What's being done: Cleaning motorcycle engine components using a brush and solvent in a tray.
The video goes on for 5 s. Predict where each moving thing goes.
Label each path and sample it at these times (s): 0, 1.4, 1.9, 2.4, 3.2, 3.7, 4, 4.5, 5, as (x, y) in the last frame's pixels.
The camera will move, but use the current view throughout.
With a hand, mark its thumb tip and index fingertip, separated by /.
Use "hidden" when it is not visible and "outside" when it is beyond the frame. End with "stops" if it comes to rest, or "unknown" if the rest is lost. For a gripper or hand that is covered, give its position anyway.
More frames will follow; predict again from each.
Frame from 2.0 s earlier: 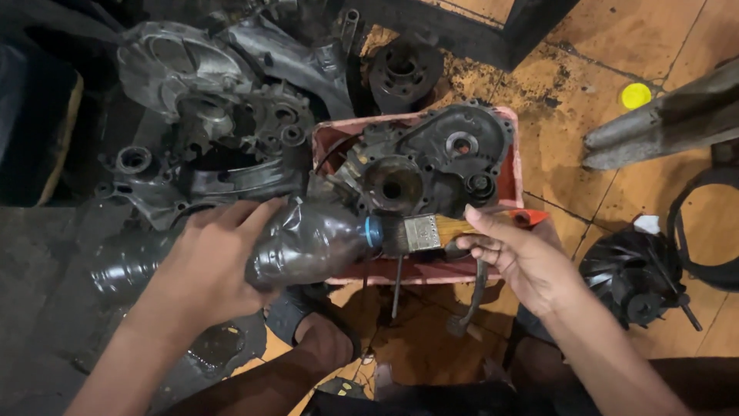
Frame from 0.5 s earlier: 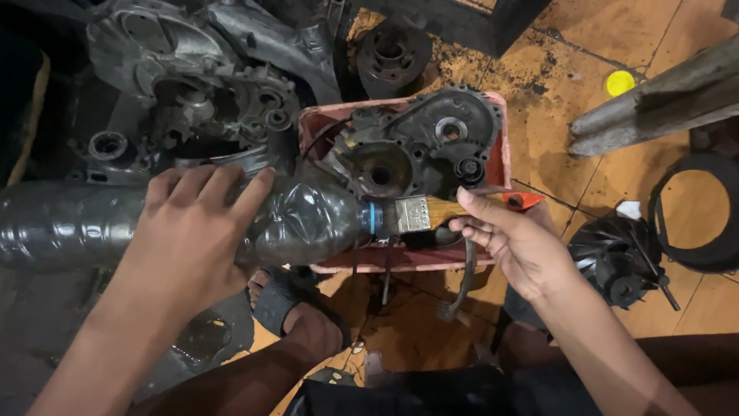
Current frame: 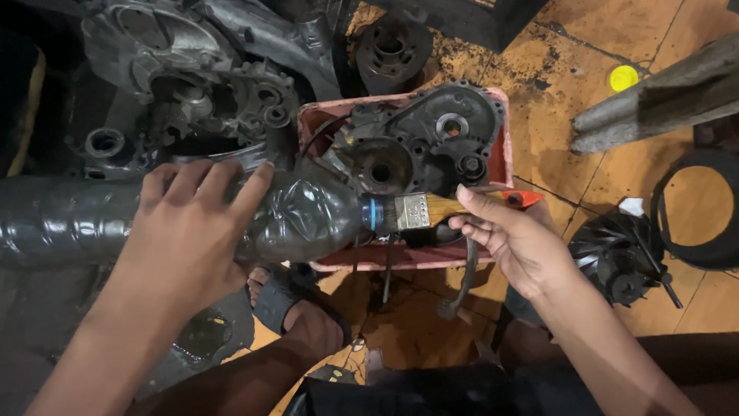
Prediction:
clear plastic solvent bottle: (167, 220) (347, 112) (638, 158) (617, 214) (628, 210) stops
paintbrush with orange-tipped handle: (456, 207) (656, 133) hidden hidden (505, 171) (439, 197) (443, 191) (437, 180) (437, 144)
left hand: (253, 274)/(261, 164) (425, 195)/(396, 73) (634, 150)/(649, 116) (624, 246)/(594, 178) (398, 273)/(355, 266) (395, 271)/(362, 264) (400, 269)/(362, 264) (395, 268)/(361, 264) (392, 270)/(360, 265)
right hand: (466, 201)/(460, 194) (692, 166)/(699, 174) unknown

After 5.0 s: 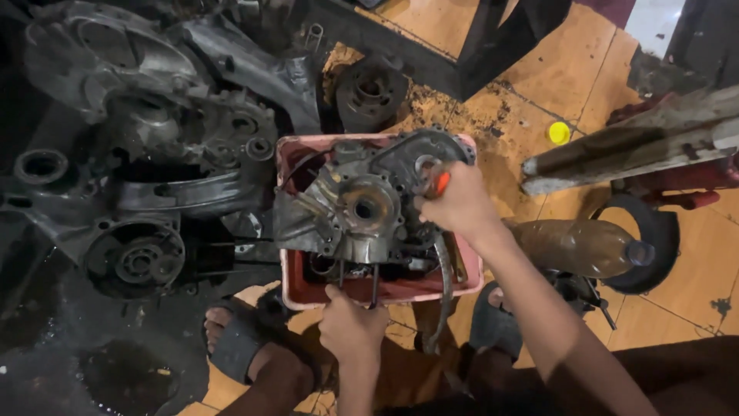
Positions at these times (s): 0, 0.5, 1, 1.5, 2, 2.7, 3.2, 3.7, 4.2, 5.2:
paintbrush with orange-tipped handle: (432, 185) (434, 200) (449, 156) (442, 152) (477, 132) (466, 133) (433, 163) (458, 140) (453, 143) (449, 160)
right hand: (420, 210)/(425, 209) (429, 217)/(428, 214) (427, 176)/(433, 176) (421, 154)/(434, 158) (450, 140)/(463, 139) (453, 150)/(461, 148) (441, 176)/(433, 171) (457, 163)/(453, 153) (435, 156)/(441, 161) (432, 178)/(438, 176)

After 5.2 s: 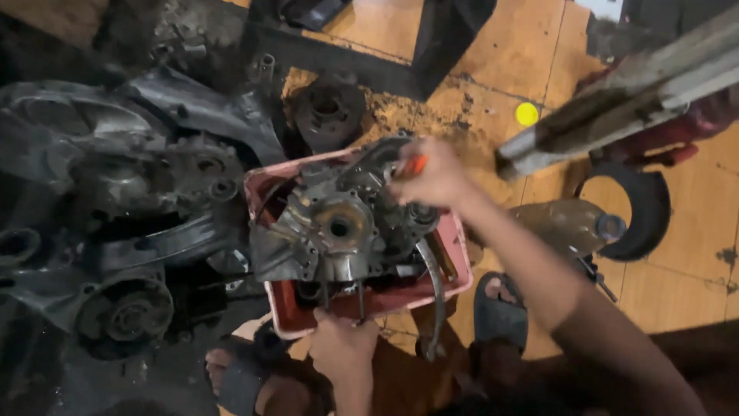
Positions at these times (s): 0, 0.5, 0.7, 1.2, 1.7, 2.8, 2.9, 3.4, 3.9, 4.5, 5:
paintbrush with orange-tipped handle: (405, 170) (392, 188) (405, 161) (351, 207) (335, 221) (277, 210) (298, 172) (275, 187) (290, 242) (350, 233) (350, 266)
right hand: (392, 191)/(397, 188) (379, 191)/(391, 196) (391, 165)/(398, 166) (348, 199)/(347, 203) (330, 215)/(331, 219) (287, 212)/(272, 198) (289, 187)/(289, 188) (283, 203)/(279, 202) (305, 239)/(301, 240) (348, 231)/(349, 237) (340, 268)/(352, 269)

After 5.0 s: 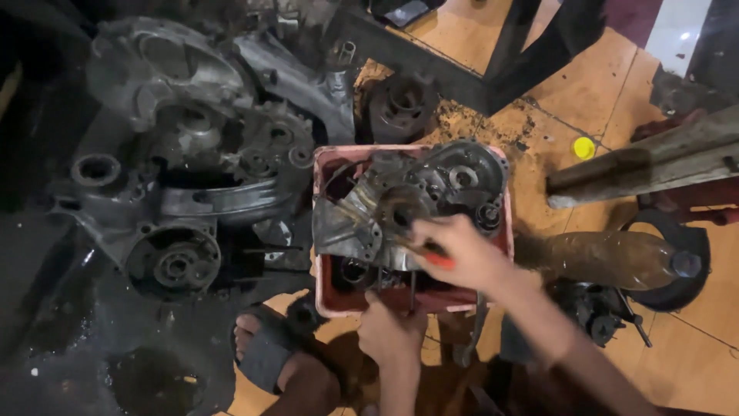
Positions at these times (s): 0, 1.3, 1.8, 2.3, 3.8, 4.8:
paintbrush with orange-tipped handle: (420, 251) (424, 214) (419, 193) (432, 221) (427, 242) (436, 273)
right hand: (409, 251)/(424, 253) (422, 230)/(434, 229) (394, 208)/(411, 215) (411, 235)/(434, 236) (420, 240)/(428, 245) (416, 274)/(428, 284)

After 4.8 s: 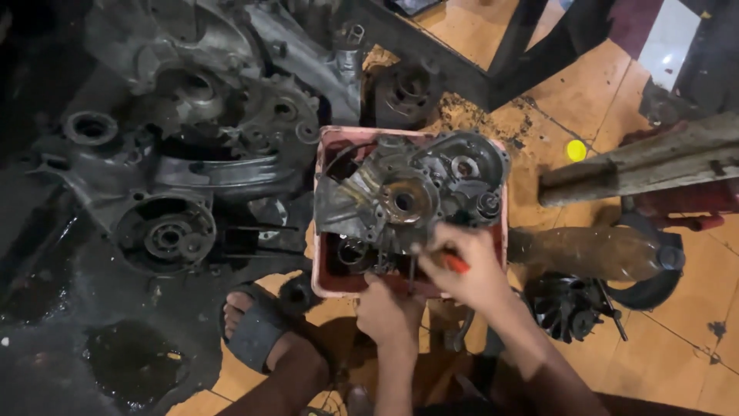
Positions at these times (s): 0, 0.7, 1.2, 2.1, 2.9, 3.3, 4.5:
paintbrush with orange-tipped handle: (439, 257) (422, 254) (460, 238) (422, 206) (430, 224) (433, 247) (406, 244)
right hand: (418, 257)/(431, 266) (407, 244)/(417, 255) (439, 230)/(457, 246) (408, 239)/(414, 211) (404, 221)/(412, 229) (412, 236)/(428, 253) (393, 254)/(406, 257)

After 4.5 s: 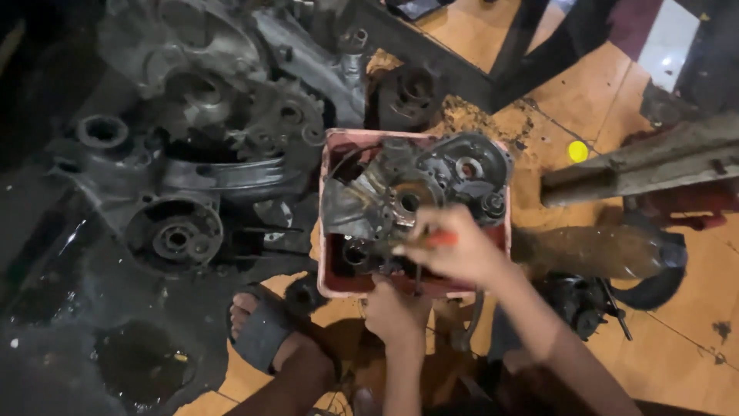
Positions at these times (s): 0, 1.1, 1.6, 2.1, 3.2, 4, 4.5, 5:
paintbrush with orange-tipped handle: (413, 243) (370, 231) (357, 204) (374, 201) (373, 211) (385, 196) (368, 170) (355, 219)
left hand: (421, 286)/(387, 284) (431, 292)/(390, 284) (436, 292)/(391, 283) (430, 291)/(391, 282) (416, 287)/(394, 287) (423, 285)/(393, 282) (425, 294)/(389, 280) (430, 287)/(394, 279)
right hand: (401, 253)/(414, 256) (366, 230)/(368, 230) (354, 215)/(356, 210) (373, 213)/(377, 216) (366, 223)/(365, 229) (366, 207)/(367, 190) (347, 172)/(365, 187) (338, 210)/(359, 217)

